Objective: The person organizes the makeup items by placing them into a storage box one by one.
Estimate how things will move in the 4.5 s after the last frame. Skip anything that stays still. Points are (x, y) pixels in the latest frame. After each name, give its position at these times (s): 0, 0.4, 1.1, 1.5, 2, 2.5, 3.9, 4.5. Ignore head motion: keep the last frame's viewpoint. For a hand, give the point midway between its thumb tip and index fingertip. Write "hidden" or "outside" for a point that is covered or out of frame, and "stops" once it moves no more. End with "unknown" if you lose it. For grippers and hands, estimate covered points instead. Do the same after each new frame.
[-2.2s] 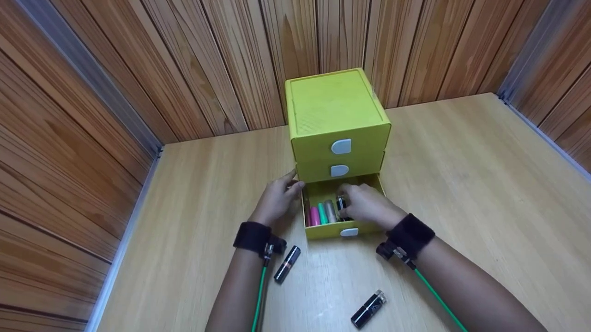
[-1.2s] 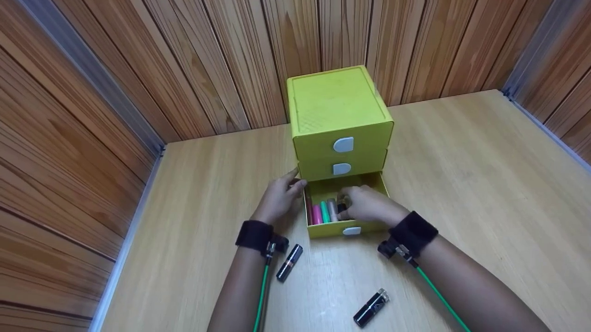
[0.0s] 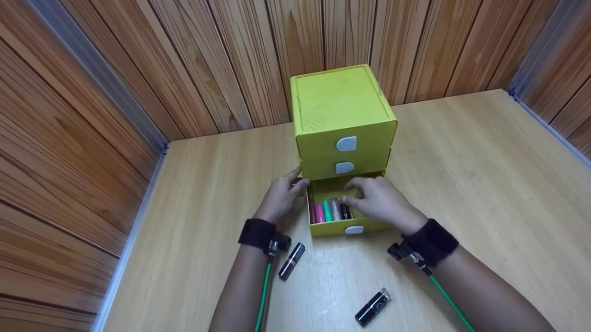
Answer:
black patterned lipstick with clear cap: (373, 307) (373, 307) (373, 307) (373, 307) (371, 309) (377, 317) (373, 226) (360, 193)
right hand: (349, 197) (356, 209) (369, 247) (373, 274) (372, 307) (371, 310) (367, 216) (358, 183)

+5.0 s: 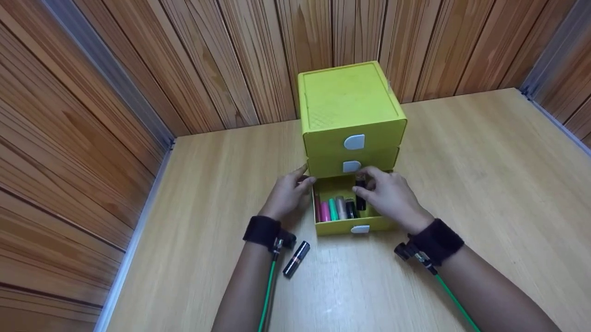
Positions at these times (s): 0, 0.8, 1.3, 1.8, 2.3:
black patterned lipstick with clear cap: (361, 194) (363, 203) (360, 207) stops
right hand: (359, 184) (361, 194) (361, 199) (361, 201) (365, 198)

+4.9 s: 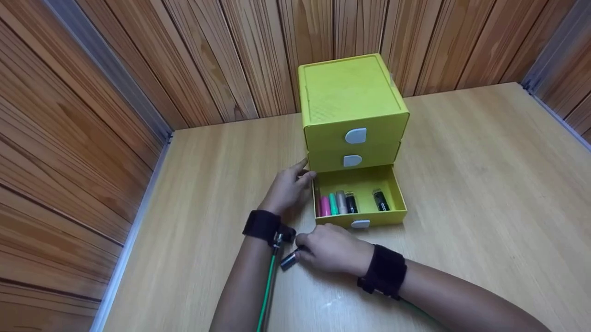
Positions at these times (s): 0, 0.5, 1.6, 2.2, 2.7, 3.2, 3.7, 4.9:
black lipstick with copper band: (295, 255) (315, 264) (333, 227) (347, 203) (361, 185) (361, 187) (364, 186) (364, 195)
right hand: (305, 255) (311, 258) (325, 215) (341, 192) (359, 174) (359, 177) (363, 176) (367, 196)

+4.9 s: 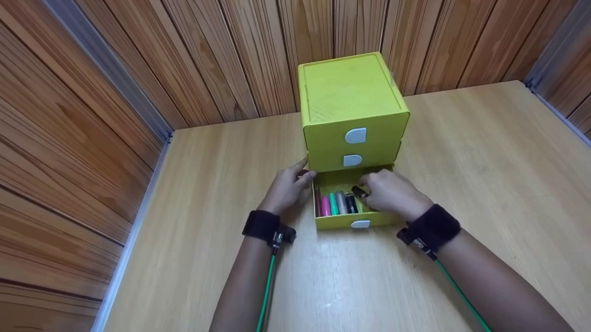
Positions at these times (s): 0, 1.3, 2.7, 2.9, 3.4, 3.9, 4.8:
yellow drawer with white handle: (357, 206) (357, 206) (357, 206) (357, 206) (357, 204) (359, 203) (354, 187)
right hand: (367, 196) (365, 201) (398, 196) (384, 221) (367, 227) (368, 222) (363, 195)

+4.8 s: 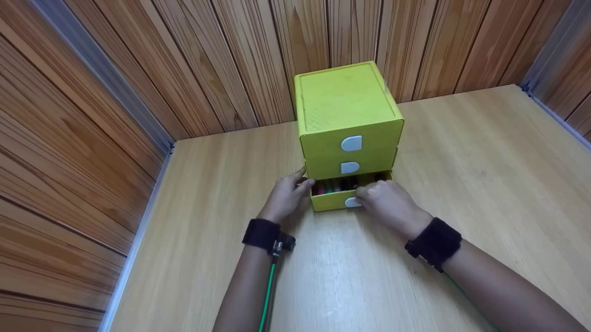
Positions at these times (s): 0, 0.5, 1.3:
right hand: (361, 201) (360, 191) (359, 186)

